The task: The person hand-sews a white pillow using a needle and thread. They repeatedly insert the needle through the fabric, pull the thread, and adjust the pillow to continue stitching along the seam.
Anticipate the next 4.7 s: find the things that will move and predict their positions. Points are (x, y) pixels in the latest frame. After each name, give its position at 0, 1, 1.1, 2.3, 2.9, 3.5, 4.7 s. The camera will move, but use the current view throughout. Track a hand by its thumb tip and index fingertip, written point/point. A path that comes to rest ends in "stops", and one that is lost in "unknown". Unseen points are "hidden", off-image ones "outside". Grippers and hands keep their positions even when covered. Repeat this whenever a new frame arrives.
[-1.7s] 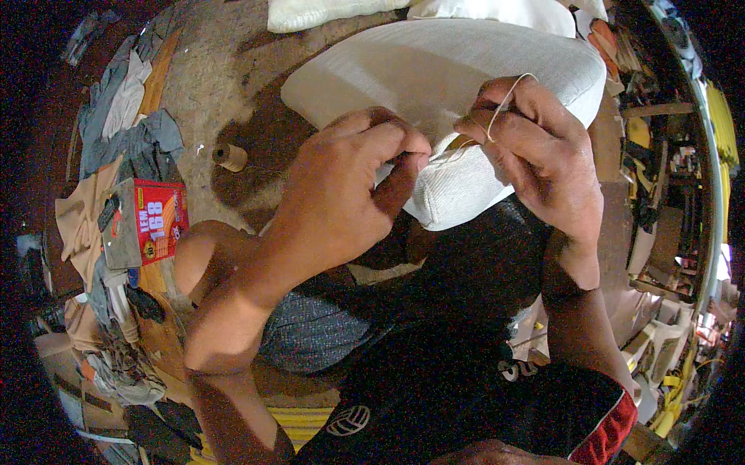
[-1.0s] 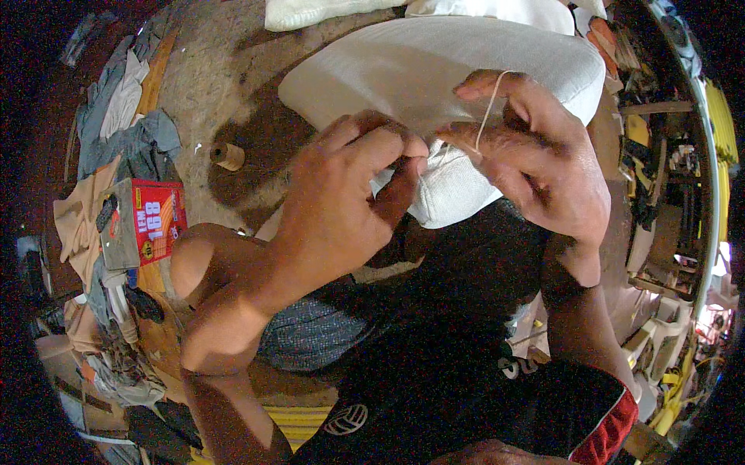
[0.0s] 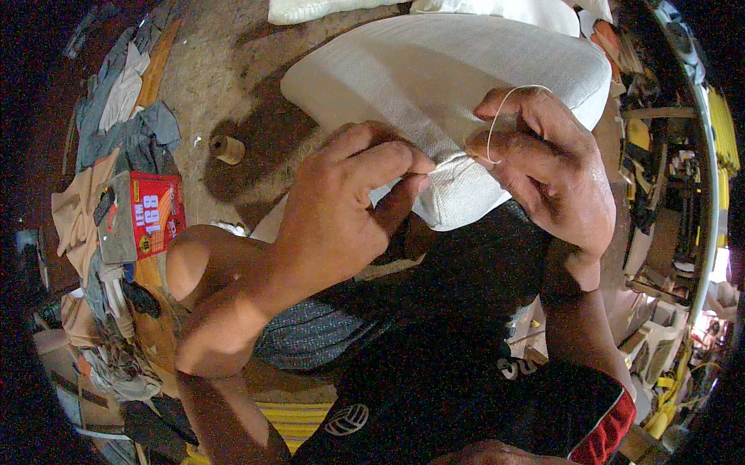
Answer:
white fabric pillow with an open seam: (445, 99) (465, 94) (462, 93) (491, 99) (493, 96) (483, 97) (472, 94)
sewing needle with cream thread: (463, 158) (480, 150) (477, 153) (650, 151) (629, 129) (583, 95) (502, 109)
left hand: (415, 180)/(420, 165) (410, 173)/(415, 158) (408, 176)/(415, 161) (427, 157)/(425, 130) (430, 189)/(442, 177) (414, 121)/(422, 98) (425, 95)/(422, 91)
right hand: (496, 169)/(482, 145) (502, 155)/(492, 138) (504, 159)/(493, 141) (691, 147)/(671, 109) (696, 151)/(611, 62) (594, 94)/(562, 66) (522, 119)/(514, 108)

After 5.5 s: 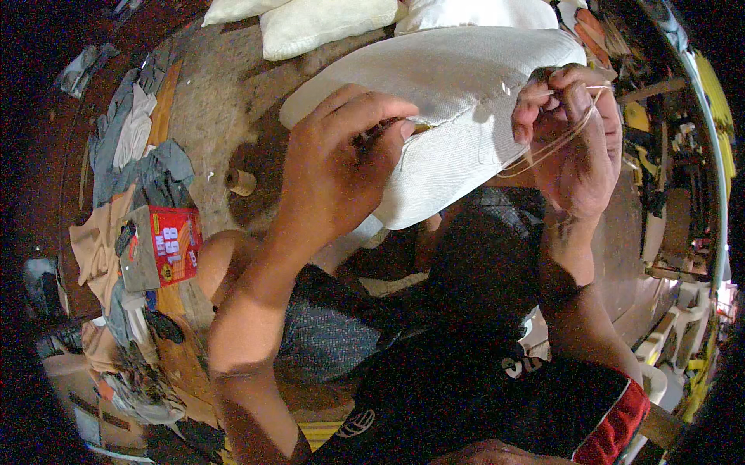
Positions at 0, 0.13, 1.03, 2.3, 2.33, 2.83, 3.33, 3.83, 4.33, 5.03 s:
white fabric pillow with an open seam: (440, 110) (441, 110) (455, 108) (448, 103) (448, 103) (447, 104) (451, 98) (463, 103) (457, 102) (457, 102)
sewing needle with cream thread: (538, 99) (516, 85) (506, 80) (466, 115) (466, 115) (452, 118) (513, 95) (509, 80) stops
left hand: (405, 126)/(406, 114) (410, 126)/(411, 110) (430, 112)/(433, 104) (409, 107)/(409, 101) (409, 106)/(409, 102) (410, 112)/(409, 105) (412, 130)/(449, 111) (422, 134)/(441, 115) (379, 178)/(382, 166) (440, 281)/(440, 272)
right hand: (577, 92)/(549, 75) (561, 80)/(533, 67) (537, 69)/(515, 61) (495, 128)/(482, 119) (494, 129)/(482, 120) (487, 119)/(473, 131) (542, 85)/(513, 85) (534, 68)/(511, 67) stops

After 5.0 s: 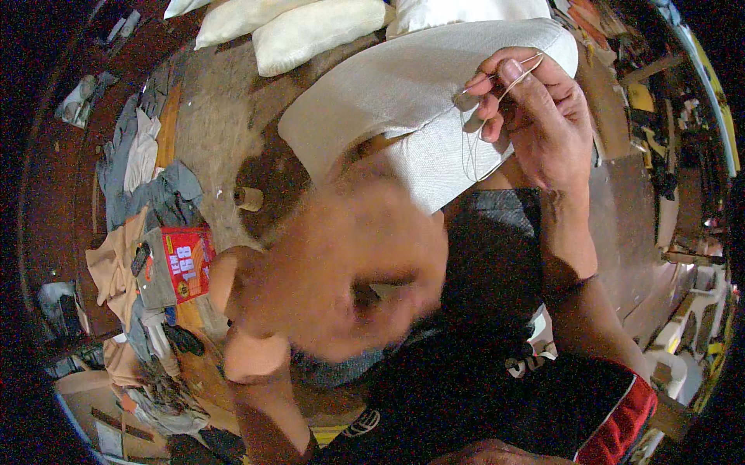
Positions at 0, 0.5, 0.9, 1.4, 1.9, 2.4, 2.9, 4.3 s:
white fabric pillow with an open seam: (428, 110) (420, 113) (422, 110) (423, 112) (428, 118) (433, 115) (406, 120) (386, 126)
sewing needle with cream thread: (482, 80) (451, 112) (440, 117) (433, 122) (545, 102) (520, 92) (527, 97) hidden
left hand: (421, 297)/(420, 289) (389, 135)/(383, 118) (377, 115)/(372, 112) (381, 117)/(373, 114) (388, 126)/(403, 107) (385, 87)/(386, 90) (290, 158)/(309, 159) (351, 181)/(359, 163)
right hand: (507, 62)/(481, 64) (480, 100)/(461, 98) (469, 125)/(461, 116) (462, 126)/(448, 115) (608, 74)/(564, 57) (583, 67)/(540, 54) (559, 64)/(530, 25) (465, 133)/(432, 109)

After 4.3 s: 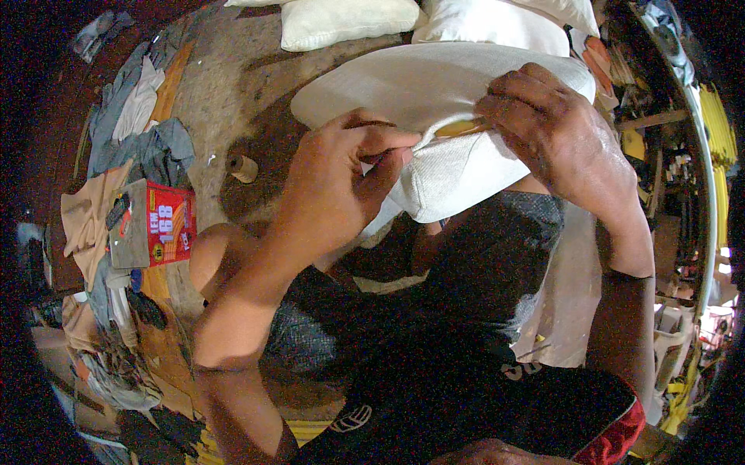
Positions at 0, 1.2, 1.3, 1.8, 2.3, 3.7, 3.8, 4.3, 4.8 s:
white fabric pillow with an open seam: (445, 114) (442, 118) (445, 118) (472, 122) (458, 42) (368, 12) (372, 19) (474, 47) (496, 71)
left hand: (403, 155)/(412, 141) (401, 177)/(429, 157) (406, 180)/(436, 159) (424, 193)/(426, 160) (419, 120)/(387, 7) unknown
right hand: (509, 138)/(489, 110) (484, 153)/(477, 137) (488, 158)/(481, 143) (615, 143)/(618, 133) (582, 8)/(577, 9) (507, 12)/(465, 25) (520, 21)/(468, 32) (586, 33)/(547, 16) (569, 54)/(544, 10)

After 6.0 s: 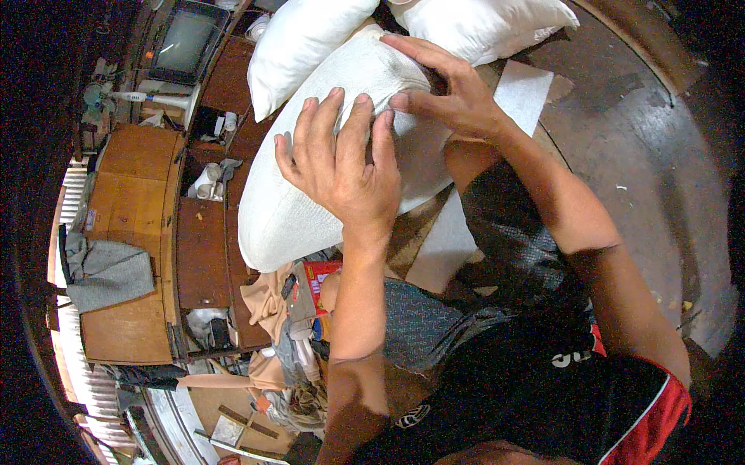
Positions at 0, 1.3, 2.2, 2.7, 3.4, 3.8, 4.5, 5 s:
white fabric pillow with an open seam: (343, 157) (336, 157) (297, 139) (303, 143) (317, 132) stops
sewing needle with cream thread: hidden (419, 68) (373, 44) (358, 49) (363, 46) stops
left hand: (385, 116)/(368, 100) (330, 97)/(321, 90) (340, 92)/(323, 78) (327, 100)/(276, 79) (338, 89)/(313, 76) (336, 93)/(325, 77) (339, 99)/(338, 84) unknown
right hand: (395, 104)/(389, 42) (426, 80)/(417, 74) (399, 40)/(387, 28) (382, 49)/(371, 37) (389, 49)/(380, 36) (382, 53)/(371, 41) (378, 53)/(370, 46) (380, 53)/(376, 42)

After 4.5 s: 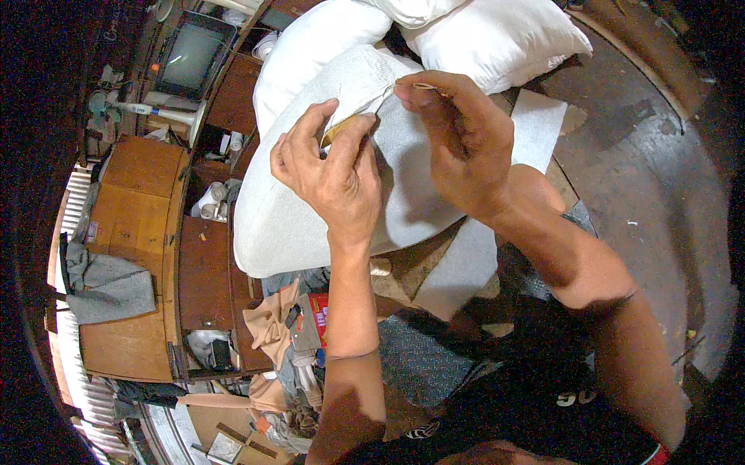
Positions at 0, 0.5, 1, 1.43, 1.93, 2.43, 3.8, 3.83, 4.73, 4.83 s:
white fabric pillow with an open seam: (352, 166) (352, 167) (353, 167) (352, 169) (350, 170) (350, 170) (351, 172) (352, 171) (390, 200) (390, 200)
sewing needle with cream thread: (400, 85) (403, 81) (401, 81) (403, 83) (399, 84) (404, 84) (412, 84) (413, 84) (533, 60) (552, 74)
right hand: (417, 94)/(410, 85) (420, 94)/(415, 81) (415, 101)/(407, 88) (426, 96)/(416, 79) (432, 97)/(414, 79) (429, 83)/(416, 76) (429, 70)/(416, 81) (430, 70)/(417, 81) (538, 45)/(519, 45) (572, 60)/(548, 53)

